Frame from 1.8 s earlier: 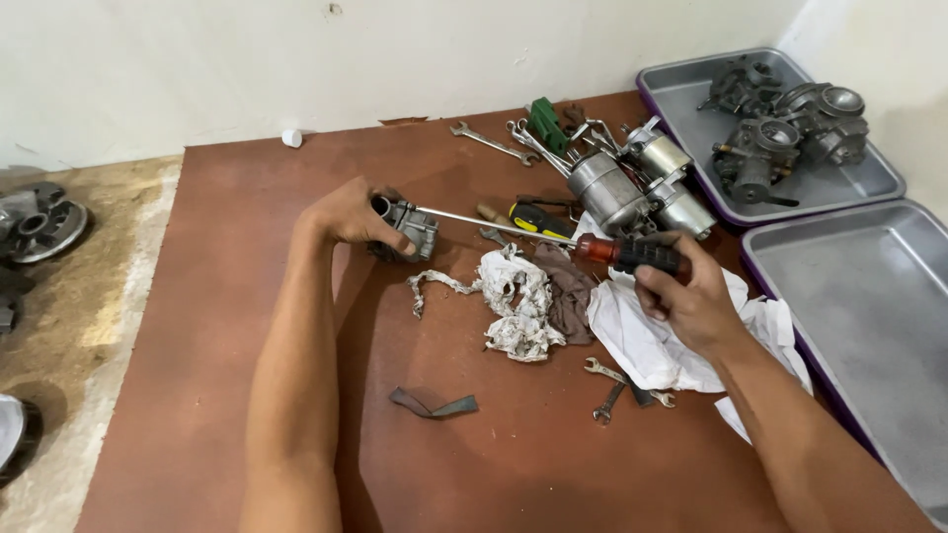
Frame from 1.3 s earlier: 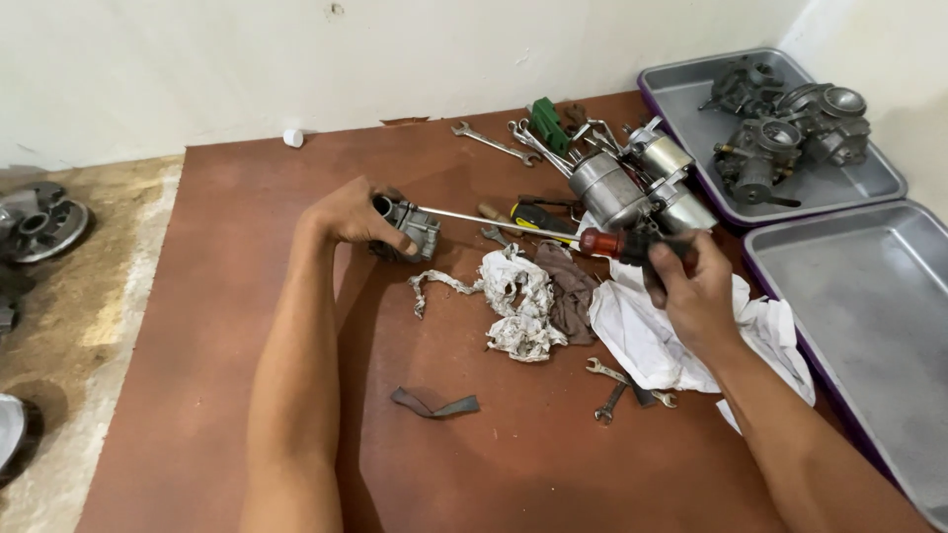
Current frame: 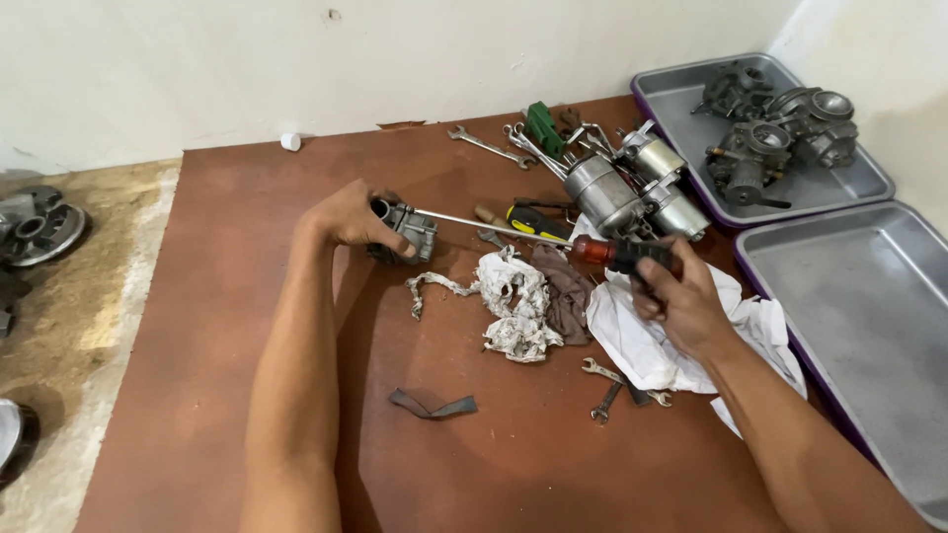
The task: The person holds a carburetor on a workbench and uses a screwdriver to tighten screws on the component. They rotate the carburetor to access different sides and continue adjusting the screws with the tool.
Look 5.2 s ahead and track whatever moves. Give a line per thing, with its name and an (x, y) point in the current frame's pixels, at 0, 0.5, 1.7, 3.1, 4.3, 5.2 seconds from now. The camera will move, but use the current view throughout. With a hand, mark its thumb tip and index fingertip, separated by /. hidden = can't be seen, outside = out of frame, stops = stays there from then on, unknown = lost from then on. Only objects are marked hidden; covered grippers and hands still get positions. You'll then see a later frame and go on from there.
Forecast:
grey metal carburetor: (403, 232) (399, 232) (406, 236) (404, 237) (401, 236) (385, 222)
long screwdriver with red and black handle: (560, 246) (553, 255) (561, 254) (561, 253) (553, 265) (562, 269)
left hand: (406, 253)/(398, 223) (405, 255)/(398, 223) (408, 259)/(406, 219) (406, 256)/(404, 219) (404, 259)/(402, 220) (392, 223)/(385, 199)
right hand: (640, 257)/(644, 250) (638, 261)/(638, 283) (608, 294)/(635, 260) (638, 258)/(636, 266) (616, 271)/(618, 286) (601, 294)/(614, 279)

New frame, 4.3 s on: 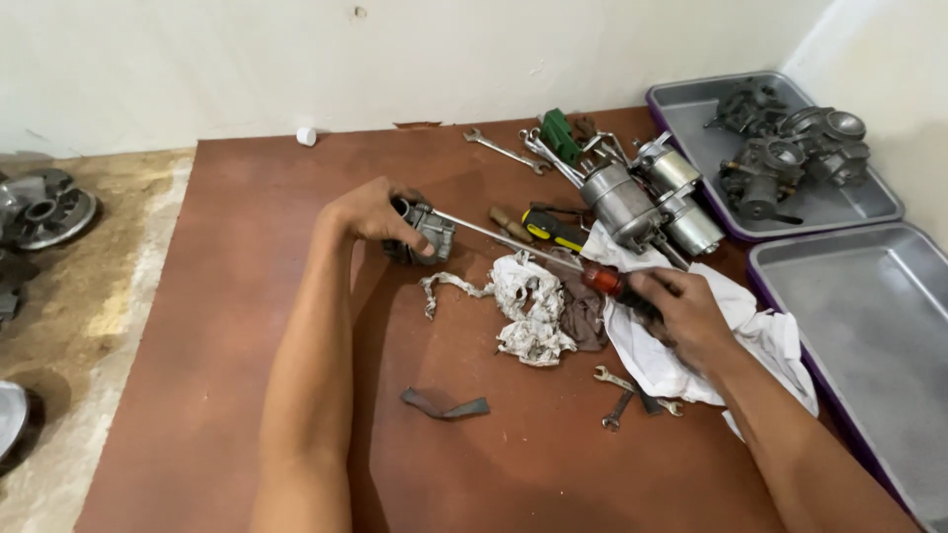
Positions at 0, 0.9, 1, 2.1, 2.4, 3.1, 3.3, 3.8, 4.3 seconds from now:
grey metal carburetor: (421, 232) (404, 218) (400, 216) (399, 210) (402, 208) (410, 222) (422, 226) (435, 234) (441, 239)
left hand: (424, 255)/(421, 216) (411, 219)/(405, 195) (406, 213)/(398, 190) (403, 203)/(391, 188) (407, 174)/(401, 190) (402, 179)/(404, 203) (412, 183)/(423, 201) (418, 193)/(426, 213) (424, 197)/(430, 219)
right hand: (635, 277)/(635, 291) (620, 298)/(632, 284) (611, 302)/(626, 282) (518, 343)/(519, 335) (533, 316)/(534, 312) (544, 294)/(539, 284) (523, 275)/(520, 262) (479, 243)/(477, 234) (480, 242)/(477, 233)

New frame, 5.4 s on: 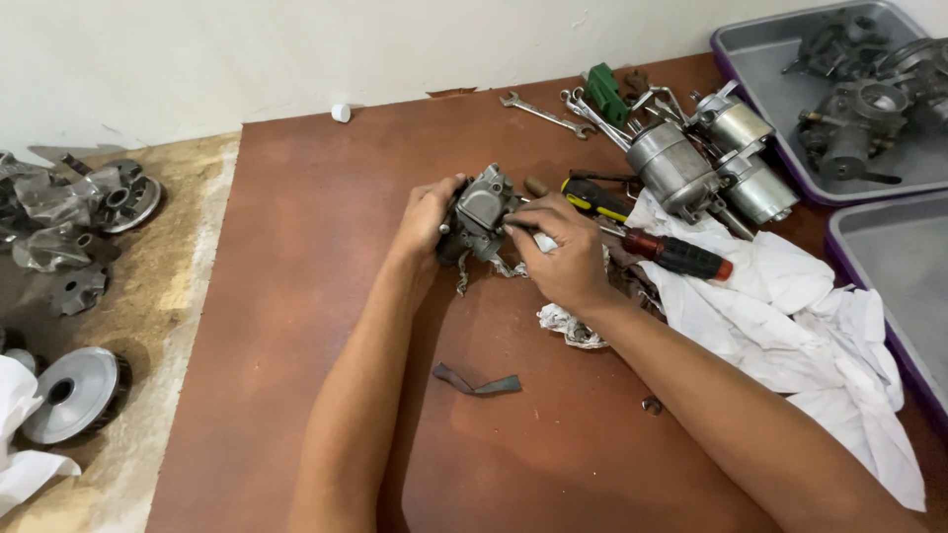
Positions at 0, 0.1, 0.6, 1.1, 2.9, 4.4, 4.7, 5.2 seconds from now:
grey metal carburetor: (478, 213) (479, 213) (477, 211) (465, 202) (440, 214) stops
long screwdriver with red and black handle: (610, 231) (610, 231) (610, 231) (627, 227) hidden (331, 17) outside outside
left hand: (466, 170)/(472, 195) (466, 166)/(472, 192) (465, 165)/(472, 189) (447, 160)/(458, 178) (414, 178)/(445, 183) (421, 185)/(443, 182) (418, 177)/(445, 179) (413, 178)/(432, 181)
right hand: (506, 225)/(504, 219) (507, 227)/(501, 223) (532, 229)/(499, 207) (646, 257)/(649, 219) unknown

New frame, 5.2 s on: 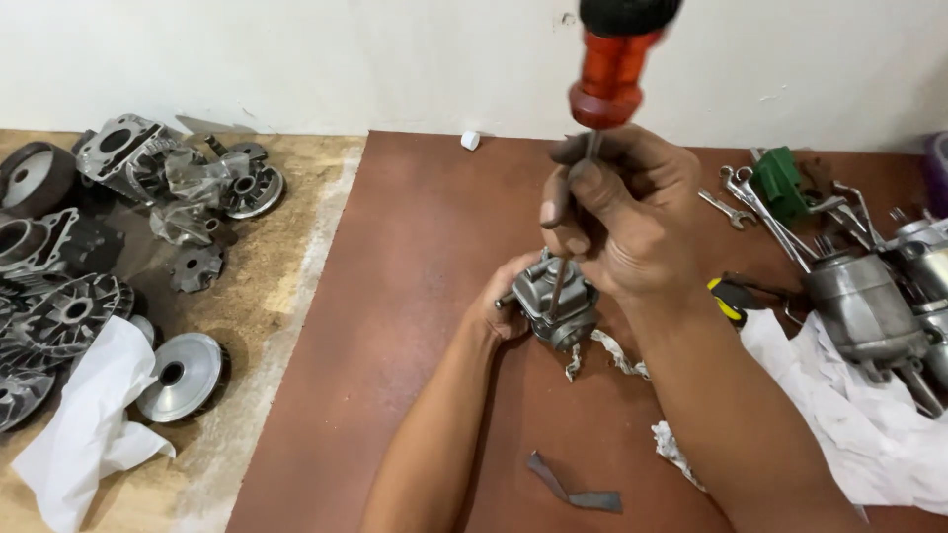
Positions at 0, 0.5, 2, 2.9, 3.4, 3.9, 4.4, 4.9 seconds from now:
grey metal carburetor: (555, 301) (547, 313) (549, 288) (545, 286) (553, 283) (568, 280) (571, 272) (570, 254)
long screwdriver with red and black handle: (592, 148) (504, 202) (569, 107) (675, 54) (620, 159) (584, 229) (591, 220) (591, 220)
left hand: (539, 257)/(558, 263) (525, 263)/(536, 271) (535, 247)/(555, 255) (533, 248)/(553, 257) (535, 238)/(560, 255) (531, 236)/(559, 254) (532, 230)/(562, 247) (523, 207)/(577, 241)
right hand: (586, 170)/(561, 154) (512, 217)/(516, 193) (560, 157)/(549, 128) (629, 100)/(634, 84) (630, 180)/(633, 170) (623, 270)/(616, 254) (625, 261)/(632, 273) (574, 289)/(592, 201)

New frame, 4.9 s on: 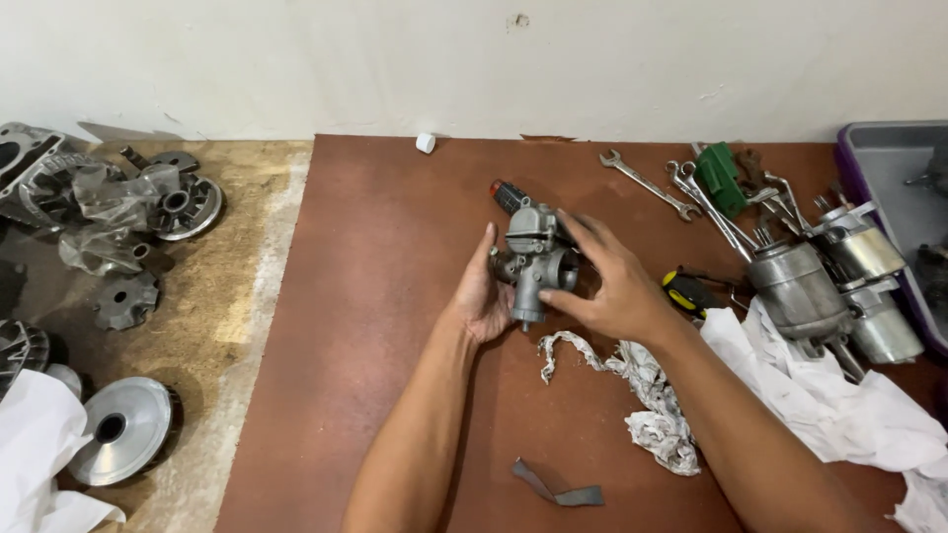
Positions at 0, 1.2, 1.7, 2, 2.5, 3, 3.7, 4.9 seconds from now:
grey metal carburetor: (536, 264) (569, 276) (573, 273) (568, 270) (558, 277) (575, 284) (607, 314) (639, 344)
long screwdriver with red and black handle: (555, 230) (555, 230) (555, 230) (555, 230) (551, 235) (669, 168) (898, 130) (885, 194)
left hand: (484, 217)/(540, 247) (530, 272)/(576, 263) (514, 236)/(550, 227) (539, 253)/(543, 225) (533, 271)/(546, 238) (564, 314)/(548, 246) (587, 357)/(607, 277) (613, 382)/(641, 311)
right hand: (544, 300)/(557, 212) (610, 253)/(585, 216) (613, 253)/(588, 217) (643, 221)/(621, 197) (605, 293)/(615, 267) (669, 207)/(670, 192) (880, 164)/(828, 159) (841, 227)/(796, 237)

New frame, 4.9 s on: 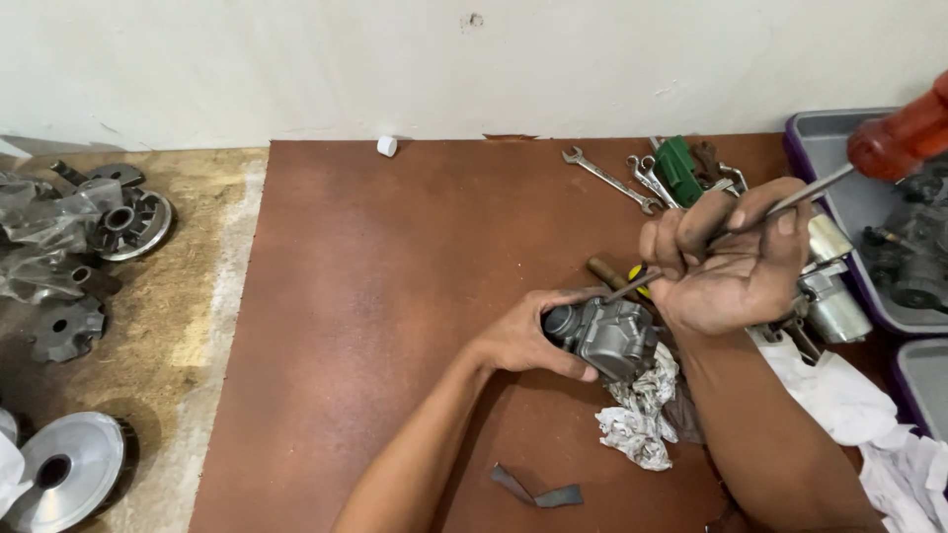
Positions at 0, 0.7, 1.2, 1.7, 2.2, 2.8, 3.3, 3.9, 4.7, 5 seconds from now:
grey metal carburetor: (606, 338) (601, 333) (597, 334) (597, 335) (598, 338) (596, 334) (597, 334) (592, 328) stops
long screwdriver with red and black handle: (825, 184) (781, 157) (808, 189) (830, 208) (833, 228) (806, 224) (796, 236) (773, 162) (756, 162) (751, 157)
left hand: (582, 377)/(607, 304) (577, 375)/(606, 298) (576, 376)/(602, 299) (577, 377)/(604, 302) (575, 377)/(603, 302) (576, 375)/(604, 300) (576, 373)/(605, 298) (572, 368)/(597, 295) stops
right hand: (787, 217)/(746, 228) (804, 212)/(806, 93) (920, 156)/(869, 67) outside/(858, 174) outside/(852, 199) outside/(863, 158) outside/(855, 196) (923, 77)/(832, 102) (896, 88)/(812, 119) (907, 94)/(802, 112)

